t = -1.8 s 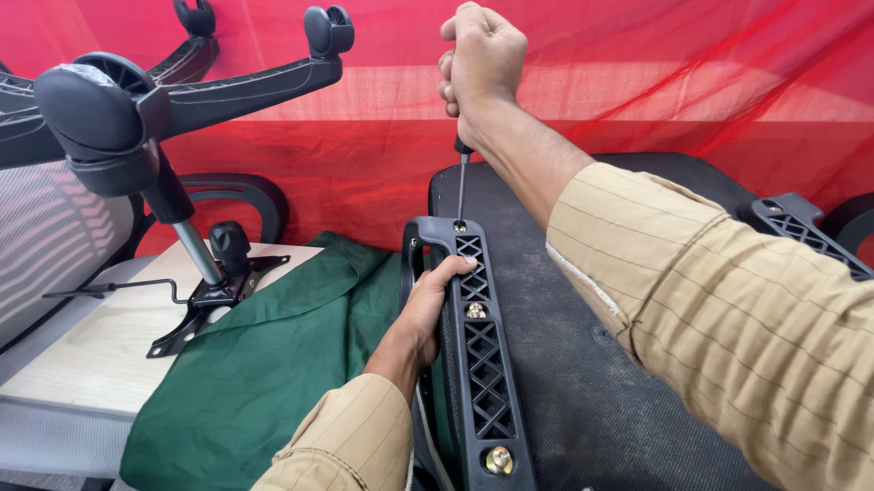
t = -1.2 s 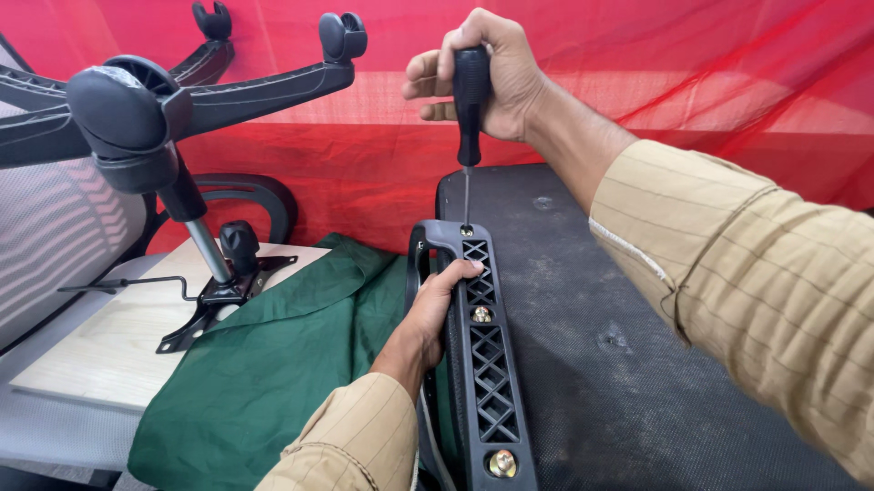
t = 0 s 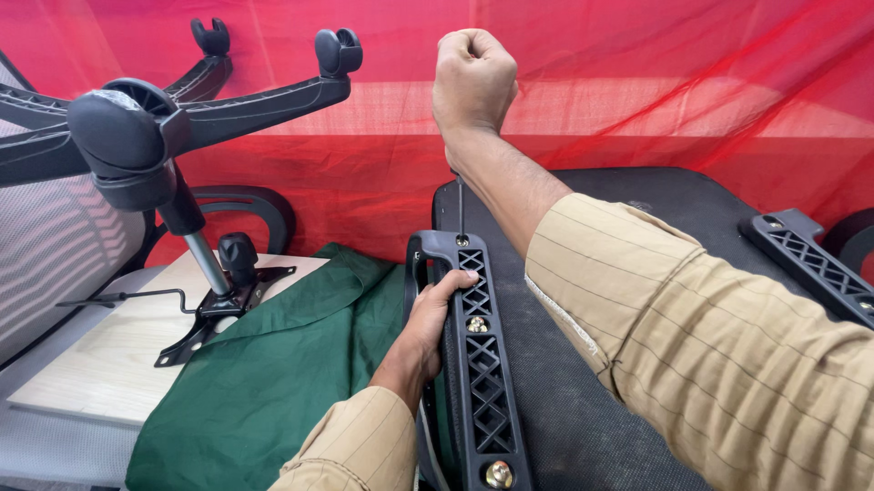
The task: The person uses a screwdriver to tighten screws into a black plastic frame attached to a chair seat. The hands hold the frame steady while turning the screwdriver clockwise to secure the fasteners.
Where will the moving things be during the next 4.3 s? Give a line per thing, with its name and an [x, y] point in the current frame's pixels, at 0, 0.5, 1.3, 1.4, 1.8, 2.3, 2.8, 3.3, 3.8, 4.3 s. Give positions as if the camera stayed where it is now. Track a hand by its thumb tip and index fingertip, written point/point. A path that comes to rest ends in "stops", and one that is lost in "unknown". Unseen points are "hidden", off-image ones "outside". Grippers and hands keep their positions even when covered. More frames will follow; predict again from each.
black-handled screwdriver: [460, 175] [465, 138] [459, 171] [459, 169] [512, 122] [490, 190] [487, 190] [471, 200] [473, 191] [483, 186]
left hand: [470, 273]/[471, 286] [471, 272]/[471, 286] [469, 273]/[468, 283] [473, 272]/[471, 280] [469, 276]/[442, 275] [471, 328]/[470, 310] [476, 324]/[470, 305] [489, 269]/[471, 256] [479, 260]/[483, 255] [487, 271]/[474, 265]
right hand: [456, 33]/[438, 50] [453, 48]/[421, 70] [457, 31]/[443, 48] [454, 35]/[441, 54] outside/[484, 3] [471, 53]/[442, 77] [466, 51]/[435, 85] [438, 74]/[432, 92] [469, 222]/[451, 196] [447, 230]/[489, 214]

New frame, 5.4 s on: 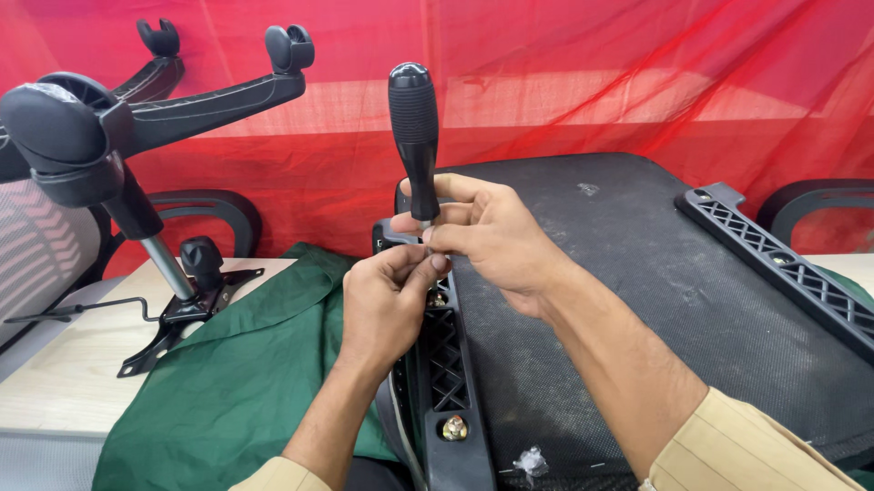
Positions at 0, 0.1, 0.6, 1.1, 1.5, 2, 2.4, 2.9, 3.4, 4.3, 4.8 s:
black-handled screwdriver: [421, 175] [424, 173] [421, 174] [415, 171] [426, 178] [409, 172] [428, 172] [386, 197] [434, 179] [436, 181] [427, 179]
left hand: [440, 257]/[442, 254] [441, 255]/[443, 250] [442, 285]/[415, 273] [439, 268]/[430, 264] [455, 279]/[439, 268] [436, 275]/[428, 261] [440, 277]/[436, 268] [437, 279]/[425, 274] [442, 284]/[437, 280] [443, 284]/[436, 283] [452, 279]/[428, 267]
right hand: [423, 231]/[404, 191] [421, 232]/[411, 202] [411, 236]/[420, 216] [431, 245]/[417, 223] [433, 254]/[432, 236] [435, 257]/[418, 248] [432, 258]/[415, 255] [419, 273]/[411, 264] [431, 257]/[420, 252] [427, 254]/[415, 253] [421, 251]/[409, 253]

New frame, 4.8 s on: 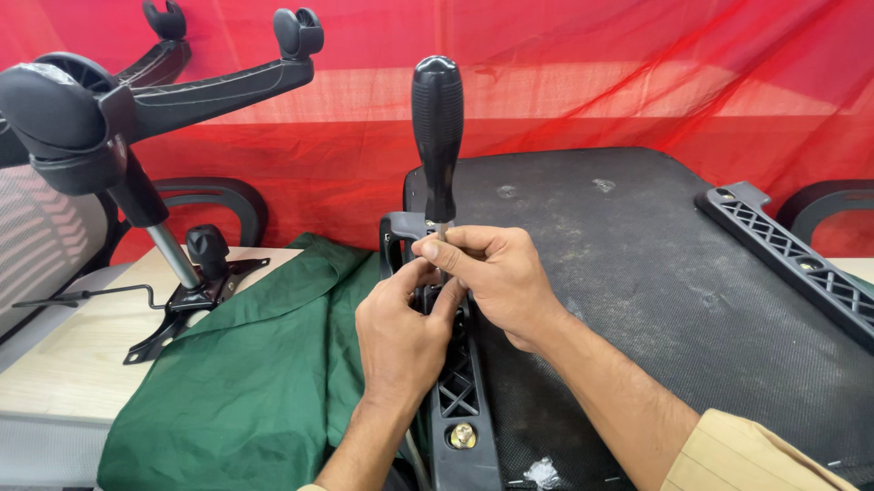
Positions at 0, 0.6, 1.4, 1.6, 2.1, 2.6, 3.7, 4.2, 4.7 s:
black-handled screwdriver: [438, 173] [443, 175] [446, 176] [444, 175] [445, 169] [445, 166] [447, 178] [469, 184] [548, 269]
left hand: [462, 278]/[437, 264] [453, 283]/[443, 273] [460, 314]/[406, 291] [465, 309]/[408, 284] [463, 308]/[405, 286] [464, 311]/[406, 287] [461, 314]/[409, 281] [477, 342]/[435, 287] [537, 476]/[460, 362]
right hand: [431, 249]/[418, 250] [435, 236]/[425, 217] [406, 145]/[428, 52] [388, 113]/[403, 51] [427, 85]/[413, 56] [419, 67]/[420, 74] [440, 63]/[409, 45] [452, 80]/[457, 66] [523, 133]/[531, 86]

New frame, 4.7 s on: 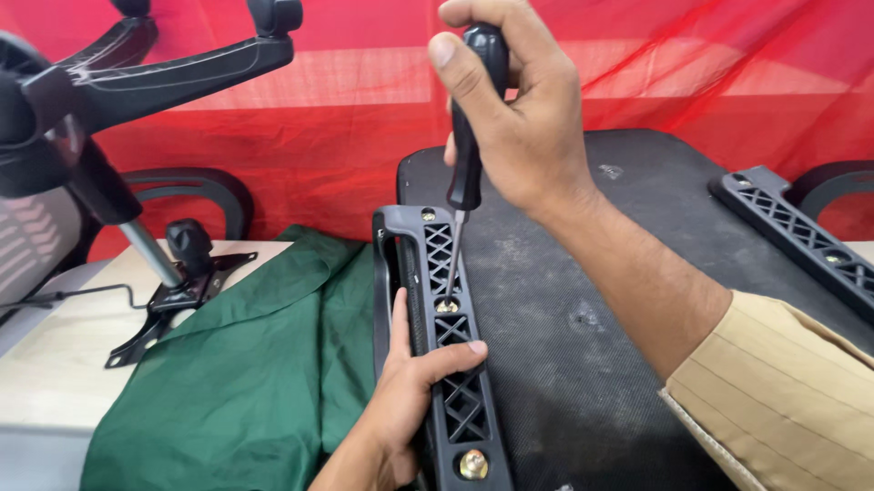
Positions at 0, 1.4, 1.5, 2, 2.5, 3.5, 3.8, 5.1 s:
black-handled screwdriver: [467, 161] [428, 133] [432, 133] [427, 141] [399, 148] [407, 146] [410, 147] [412, 137]
left hand: [479, 343]/[418, 284] [435, 275]/[444, 283] [439, 273]/[449, 281] [446, 271]/[441, 285] [434, 270]/[373, 223] [434, 269]/[368, 226] [435, 270]/[365, 226] [393, 222]/[385, 246]
right hand: [434, 48]/[441, 21] [432, 43]/outside [430, 43]/outside [410, 52]/outside [349, 70]/outside [354, 62]/outside [368, 65]/[389, 13] [406, 33]/outside

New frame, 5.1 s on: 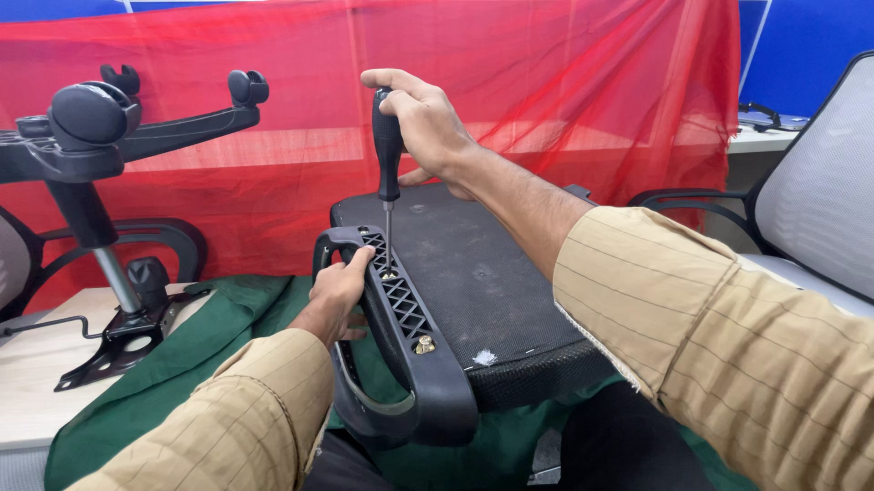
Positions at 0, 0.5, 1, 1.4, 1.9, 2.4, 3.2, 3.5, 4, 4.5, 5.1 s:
left hand: [372, 247]/[364, 271] [369, 246]/[359, 283] [370, 247]/[367, 291] [369, 245]/[376, 294] [369, 245]/[376, 287] [374, 244]/[366, 237] stops
right hand: [384, 100]/[364, 77] [374, 113]/[384, 83] [371, 108]/[364, 71] [361, 106]/[368, 73] [348, 117]/[356, 85] [371, 97]/[361, 75] [356, 97]/[359, 68] [345, 107]/[339, 81] [374, 87]/[356, 63] [362, 110]/[364, 83] [401, 107]/[382, 81]

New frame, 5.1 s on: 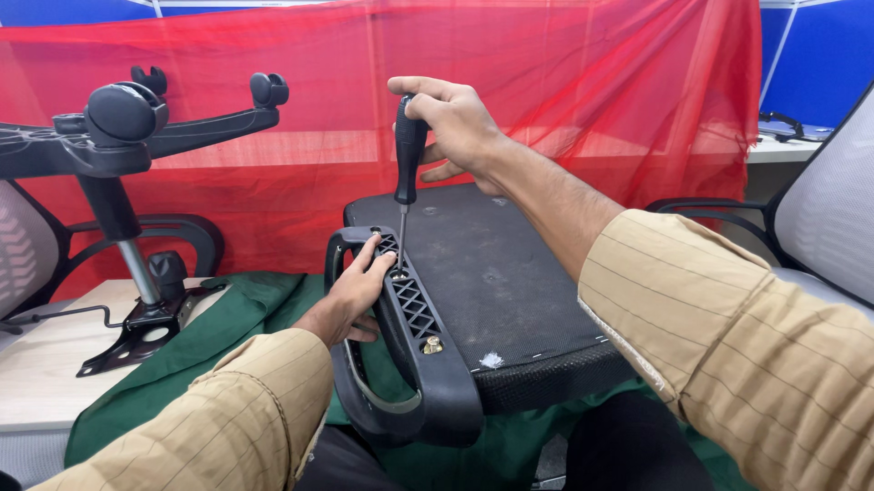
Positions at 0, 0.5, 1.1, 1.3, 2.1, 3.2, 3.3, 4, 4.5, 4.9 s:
black-handled screwdriver: [407, 177] [391, 180] [397, 180] [397, 180] [390, 182] [396, 181] stops
right hand: [417, 112]/[399, 87] [358, 109]/[371, 76] [368, 114]/[379, 95] [367, 117]/[380, 102] [353, 116]/[367, 90] [368, 108]/[384, 95] [375, 96]/[379, 69] [375, 99]/[376, 65] [365, 114]/[380, 84] [390, 108]/[379, 86]

